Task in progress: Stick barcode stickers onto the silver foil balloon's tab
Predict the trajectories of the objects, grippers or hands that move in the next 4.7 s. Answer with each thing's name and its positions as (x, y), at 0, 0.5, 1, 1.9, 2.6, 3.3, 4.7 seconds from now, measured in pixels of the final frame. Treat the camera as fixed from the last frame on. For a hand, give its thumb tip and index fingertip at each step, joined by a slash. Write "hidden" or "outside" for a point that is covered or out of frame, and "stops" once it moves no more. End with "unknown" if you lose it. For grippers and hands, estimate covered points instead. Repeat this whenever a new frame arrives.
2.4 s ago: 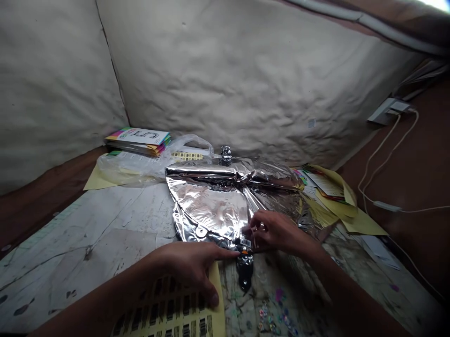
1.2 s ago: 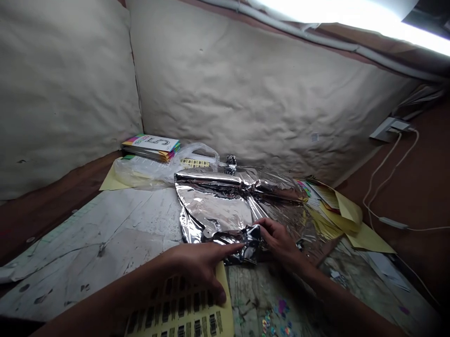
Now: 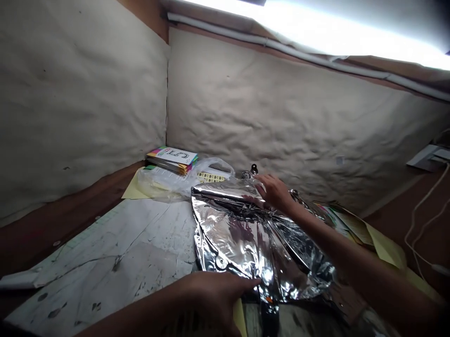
yellow barcode sticker sheet: (225, 325) (214, 327) (230, 302) (229, 304) (232, 302) (233, 307) outside
silver foil balloon: (255, 194) (261, 193) (265, 199) stops
left hand: outside/(261, 278) outside/(261, 279) (250, 256)/(242, 221) (245, 248)/(247, 246) (243, 244)/(245, 248) (243, 247)/(244, 250) (252, 293)/(248, 293)
right hand: (255, 187)/(252, 179) (279, 207)/(275, 194) (270, 215)/(260, 211) (251, 249)/(250, 247) (253, 247)/(251, 247) (253, 249)/(250, 249) (269, 282)/(265, 266)

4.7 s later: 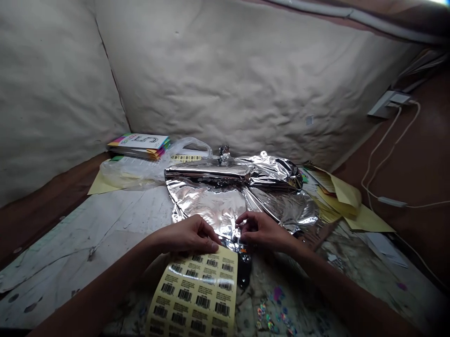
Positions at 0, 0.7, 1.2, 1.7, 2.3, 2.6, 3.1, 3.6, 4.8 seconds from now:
yellow barcode sticker sheet: (197, 295) (192, 303) (188, 307) (177, 316) (190, 301) (196, 300) (197, 279) hidden (216, 278)
silver foil balloon: (236, 211) (236, 211) (236, 211) (236, 211) (244, 220) (247, 217) (235, 166) hidden (239, 166)
small barcode sticker: (239, 226) (240, 239) (238, 242) hidden hidden hidden hidden hidden hidden
left hand: (219, 249)/(221, 250) (216, 266)/(223, 257) (215, 272)/(223, 258) (211, 283)/(223, 263) (218, 278)/(229, 246) (220, 287)/(231, 239) (214, 294)/(232, 242) (210, 288)/(231, 241) (210, 291)/(230, 241)
right hand: (240, 238)/(238, 227) (248, 244)/(243, 246) (247, 247)/(244, 245) (248, 269)/(239, 255) (249, 253)/(253, 246) (250, 223)/(252, 223) (233, 141)/(234, 143) unknown

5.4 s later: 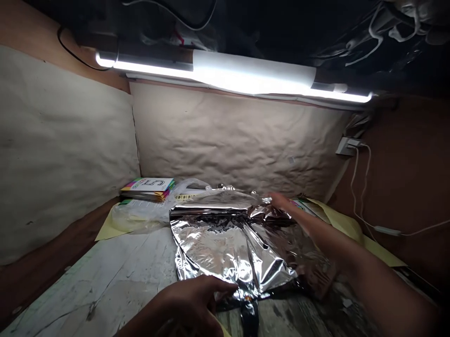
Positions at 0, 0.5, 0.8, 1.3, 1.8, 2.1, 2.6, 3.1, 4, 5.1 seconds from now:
yellow barcode sticker sheet: (217, 331) outside (215, 303) (214, 272) (210, 284) (212, 288) (209, 289) (211, 288) outside outside
silver foil balloon: (236, 200) (232, 209) stops
silver foil balloon: (240, 255) (240, 255) (240, 255) (240, 255) (240, 255) (240, 255) (240, 255) (240, 255) (240, 255) (231, 256)
small barcode sticker: hidden hidden hidden hidden hidden hidden hidden (229, 255) (243, 279) hidden
left hand: outside/(234, 286) (221, 291)/(227, 260) (214, 250)/(210, 229) (211, 237)/(212, 241) (216, 245)/(216, 243) (218, 250)/(220, 247) (220, 253)/(223, 251) (215, 245)/(213, 250) outside/(230, 319) outside/(230, 313)
right hand: (266, 194)/(267, 191) (236, 213)/(233, 204) (225, 262)/(218, 240) (230, 243)/(225, 238) (226, 247)/(223, 244) (227, 250)/(224, 249) (227, 253)/(224, 251) (231, 250)/(229, 253) (247, 279)/(245, 275) (251, 292)/(255, 290)

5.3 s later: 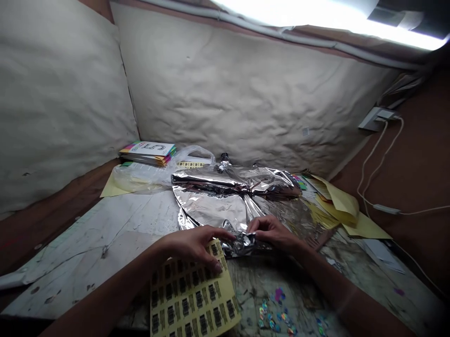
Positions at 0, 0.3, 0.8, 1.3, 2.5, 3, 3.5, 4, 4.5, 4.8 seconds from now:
yellow barcode sticker sheet: (193, 296) (187, 297) (189, 274) (196, 286) (191, 281) (213, 265) (213, 253) (216, 250) (190, 290) (193, 303)
silver foil balloon: (235, 215) (230, 210) (227, 177) (227, 209) (225, 173) (231, 176) (237, 177) stops
left hand: (221, 277)/(237, 241) (217, 292)/(235, 236) (215, 288)/(233, 230) (224, 279)/(240, 224) (216, 302)/(239, 242) (226, 230)/(226, 205) (220, 213)/(222, 219) (220, 211)/(219, 224) (221, 253)/(229, 246) (226, 293)/(243, 252)
right hand: (251, 235)/(253, 236) (248, 211)/(250, 215) (235, 163)/(238, 163) (244, 229)/(248, 229) (226, 164)/(226, 159) (231, 191)/(229, 180) (226, 216)/(221, 213) (228, 212)/(224, 212) (248, 232)/(250, 234) (245, 241)/(246, 242)

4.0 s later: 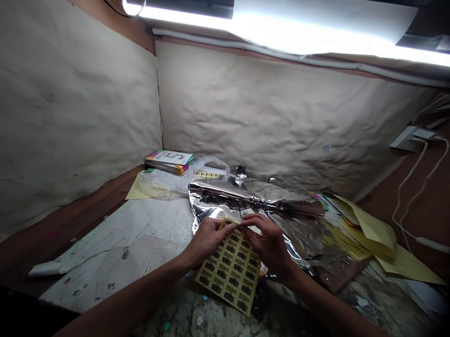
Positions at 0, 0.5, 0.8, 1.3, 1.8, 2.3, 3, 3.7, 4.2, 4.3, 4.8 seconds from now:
yellow barcode sticker sheet: (231, 267) (205, 307) (205, 322) (199, 326) (197, 326) (197, 320) (199, 318) (204, 294) (232, 271) (233, 270) (235, 275)
silver foil balloon: (257, 227) (257, 227) (257, 227) (257, 227) (257, 227) (257, 227) (251, 213) (245, 186) (255, 191) stops
small barcode sticker: hidden (263, 257) (259, 261) (257, 262) (258, 265) hidden hidden hidden hidden hidden hidden
left hand: (237, 226)/(234, 239) (238, 271)/(245, 265) (241, 318)/(258, 273) (238, 322)/(256, 278) (235, 327)/(256, 279) (234, 306)/(255, 265) (234, 313)/(255, 266) (227, 316)/(251, 265) (237, 228)/(239, 230) (238, 228)/(238, 234) (237, 231)/(234, 243)
right hand: (244, 228)/(241, 227) (266, 252)/(267, 254) (261, 261)/(262, 263) (259, 261)/(257, 262) (269, 270)/(262, 263) (268, 285)/(259, 282) (273, 213)/(274, 219) (246, 175)/(249, 170) (243, 231)/(240, 228) (243, 235)/(239, 233) (244, 229)/(241, 228)

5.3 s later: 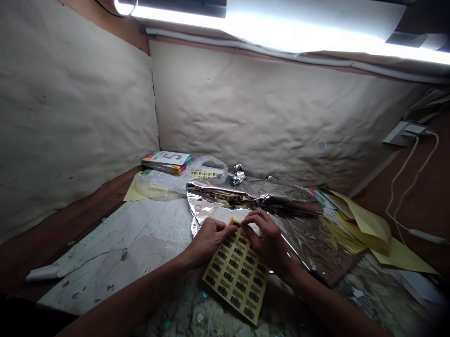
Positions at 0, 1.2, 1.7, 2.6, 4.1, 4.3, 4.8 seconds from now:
yellow barcode sticker sheet: (237, 271) (209, 317) (204, 318) (211, 307) (232, 242) (230, 246) (226, 249)
silver foil balloon: (257, 223) (257, 223) (257, 223) (250, 227) (253, 188) stops
small barcode sticker: (241, 226) (257, 260) hidden hidden hidden hidden hidden
left hand: (238, 227)/(234, 242) (240, 323)/(225, 302) (235, 320)/(228, 307) (237, 290)/(228, 287) (226, 211)/(227, 212) (231, 218)/(226, 205) (234, 219)/(233, 218)
right hand: (245, 225)/(243, 226) (261, 256)/(262, 257) (269, 272)/(259, 269) (262, 245)/(258, 247) (244, 200)/(239, 199) (247, 230)/(244, 223) (249, 221)/(247, 218)

